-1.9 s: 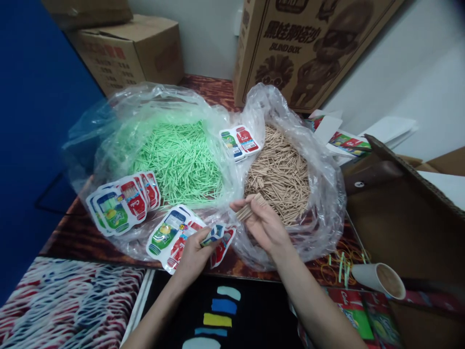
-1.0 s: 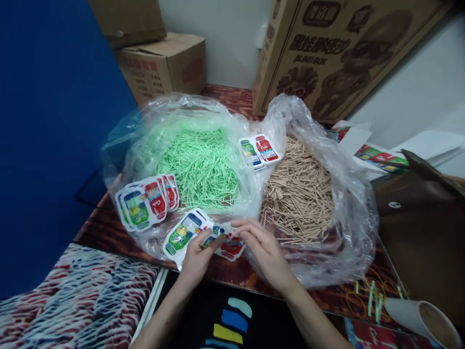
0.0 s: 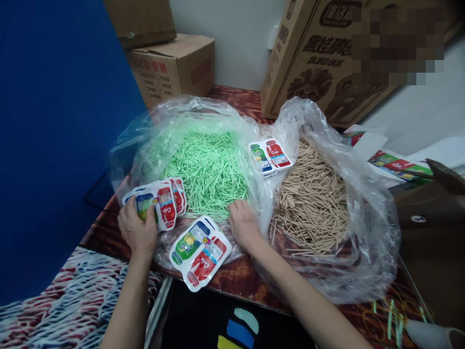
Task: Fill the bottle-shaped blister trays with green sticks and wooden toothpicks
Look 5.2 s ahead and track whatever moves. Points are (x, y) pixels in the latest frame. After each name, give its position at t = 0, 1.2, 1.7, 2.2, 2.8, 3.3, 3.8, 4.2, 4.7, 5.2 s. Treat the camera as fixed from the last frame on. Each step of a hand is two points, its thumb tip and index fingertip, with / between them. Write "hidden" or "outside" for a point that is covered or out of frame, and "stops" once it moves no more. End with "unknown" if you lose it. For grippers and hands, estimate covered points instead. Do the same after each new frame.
green and red bottle-shaped pouch: (201, 253) (201, 253) (201, 253) (201, 253) (201, 253) (201, 253) (201, 253) (209, 259) (212, 264) (229, 265)
bunch of green sticks: hidden (240, 199) (234, 225) (237, 219) (237, 239) (238, 238) (237, 239) (237, 239) (240, 236) (244, 218)
left hand: (154, 206)/(135, 195) (223, 216)/(223, 208) (235, 189)/(238, 197) (215, 207)/(216, 201) (199, 245)/(201, 236) (196, 234)/(194, 225) (193, 236)/(195, 234) (196, 240)/(197, 235) (188, 238)/(195, 230) (213, 238)/(217, 242)
right hand: (233, 216)/(229, 215) (234, 190)/(239, 197) (226, 217)/(226, 221) (228, 224)/(227, 225) (230, 238)/(225, 240) (231, 238)/(225, 239) (231, 238)/(225, 240) (231, 238)/(225, 240) (233, 236)/(228, 239) (240, 218)/(235, 217)

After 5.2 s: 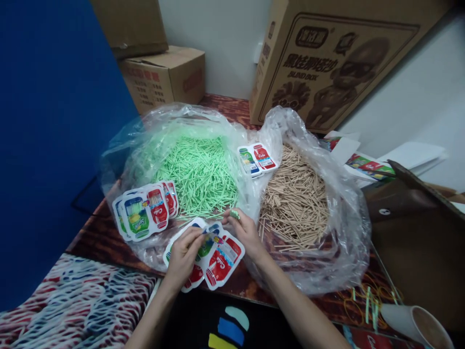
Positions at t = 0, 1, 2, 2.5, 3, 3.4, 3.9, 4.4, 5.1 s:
green and red bottle-shaped pouch: (217, 255) (235, 259) (245, 252) (256, 253) (257, 255) (250, 253) (243, 251) (245, 237) (239, 232)
bunch of brown sticks: hidden hidden hidden hidden hidden hidden (296, 186) (294, 211) (274, 236)
left hand: (204, 236)/(208, 240) (223, 237)/(226, 243) (238, 254)/(237, 257) (254, 253)/(247, 259) (257, 253)/(243, 263) (251, 251)/(236, 261) (246, 250)/(234, 259) (245, 237)/(240, 240) (237, 231)/(234, 227)
right hand: (229, 215)/(225, 216) (237, 201)/(235, 207) (254, 246)/(251, 249) (261, 241)/(268, 258) (285, 195)/(279, 197) (273, 187)/(270, 187) (291, 187)/(289, 189) (290, 213)/(291, 216) (269, 237)/(266, 239)

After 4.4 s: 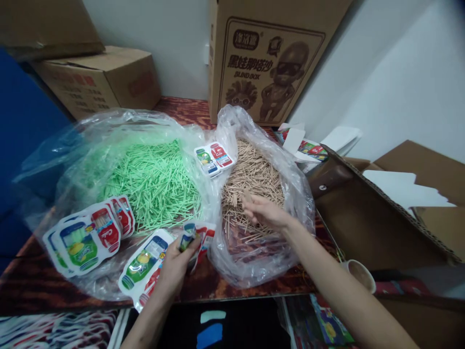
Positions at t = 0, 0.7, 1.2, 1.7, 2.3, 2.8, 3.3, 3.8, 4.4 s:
green and red bottle-shaped pouch: (195, 240) (189, 237) (193, 245) (192, 247) (188, 251) (193, 257) (198, 258) (199, 258) (185, 259)
bunch of brown sticks: (246, 203) (234, 231) (235, 238) (233, 240) (243, 227) (238, 228) (222, 225) (218, 227) hidden
left hand: (201, 239)/(200, 244) (193, 235)/(194, 232) (195, 244)/(194, 245) (197, 246)/(196, 246) (194, 250)/(191, 253) (199, 254)/(195, 261) (204, 254)/(193, 268) (203, 254)/(199, 264) (191, 253)/(192, 257)
right hand: (241, 206)/(245, 208) (229, 233)/(227, 235) (230, 237)/(224, 239) (227, 240)/(219, 242) (242, 223)/(241, 229) (234, 220)/(236, 226) (226, 208)/(224, 212) (217, 223)/(217, 229) (201, 246)/(197, 250)

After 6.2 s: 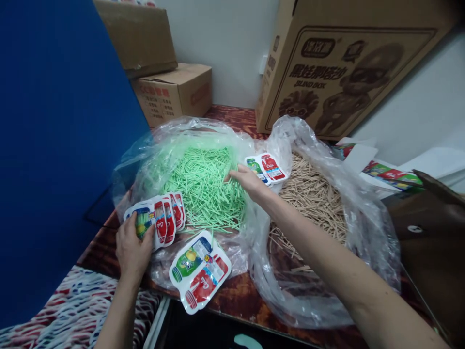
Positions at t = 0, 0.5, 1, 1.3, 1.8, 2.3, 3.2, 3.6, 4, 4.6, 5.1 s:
green and red bottle-shaped pouch: (147, 223) (150, 224) (151, 228) (151, 228) (151, 228) (156, 220) stops
bunch of green sticks: (232, 173) (245, 178) (246, 179) (228, 219) (238, 239) (235, 248) (237, 260) (235, 257) (255, 254) outside (305, 266)
single green stick: hidden hidden hidden hidden hidden hidden hidden (216, 252) (231, 247) (451, 299) (422, 319)
left hand: (152, 224)/(135, 212) (159, 226)/(140, 212) (200, 229)/(199, 219) (216, 212)/(218, 212) (176, 210)/(161, 195) (174, 219)/(157, 205) (224, 260)/(226, 247) (214, 245)/(213, 248) (214, 243)/(211, 246) (219, 254)/(214, 246) (197, 260)/(196, 253)
right hand: (228, 175)/(227, 179) (239, 177)/(242, 184) (239, 179)/(237, 186) (224, 221)/(223, 226) (233, 243)/(232, 247) (231, 249)/(227, 252) (230, 260)/(224, 259) (230, 258)/(224, 257) (246, 256)/(242, 257) outside (299, 273)/(292, 272)

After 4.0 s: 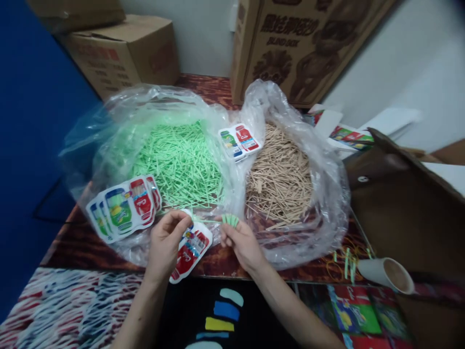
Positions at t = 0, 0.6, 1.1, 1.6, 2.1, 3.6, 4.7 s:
green and red bottle-shaped pouch: (186, 246) (186, 246) (186, 246) (186, 246) (186, 246) (183, 243) (209, 258)
bunch of green sticks: (230, 221) (413, 240) (275, 222) (244, 223) (219, 224) (221, 228) (230, 204)
single green stick: (206, 218) (381, 226) (362, 241) stops
left hand: (188, 218)/(186, 220) (195, 227)/(192, 221) (177, 237)/(176, 230) (178, 236)/(174, 222) (178, 232)/(174, 216) (163, 232)/(167, 224) (193, 237)/(197, 238)
right hand: (222, 224)/(220, 226) (409, 246)/(407, 246) (269, 229)/(264, 229) (196, 213)/(192, 219) (212, 226)/(210, 228) (214, 229)/(209, 231) (227, 199)/(224, 200)

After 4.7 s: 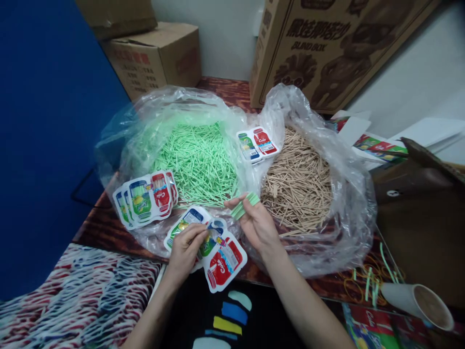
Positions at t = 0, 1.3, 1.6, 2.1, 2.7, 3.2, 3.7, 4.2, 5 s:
green and red bottle-shaped pouch: (220, 255) (227, 234) (229, 238) (241, 243) (231, 244) (228, 240) (230, 244) stops
bunch of brown sticks: hidden hidden hidden hidden hidden hidden (316, 167) (288, 207) (274, 220)
left hand: (206, 233)/(209, 234) (223, 235)/(222, 229) (230, 244)/(230, 244) (250, 240)/(246, 238) (237, 237)/(232, 242) (235, 235)/(231, 238) (237, 239)/(233, 241) (234, 238)/(231, 239) (233, 239)/(230, 238)
right hand: (243, 199)/(239, 201) (236, 226)/(233, 225) (239, 230)/(243, 243) (251, 227)/(263, 244) (287, 190)/(267, 187) (285, 174)/(280, 178) (309, 161)/(313, 167) (285, 198)/(283, 198) (270, 219)/(266, 218)

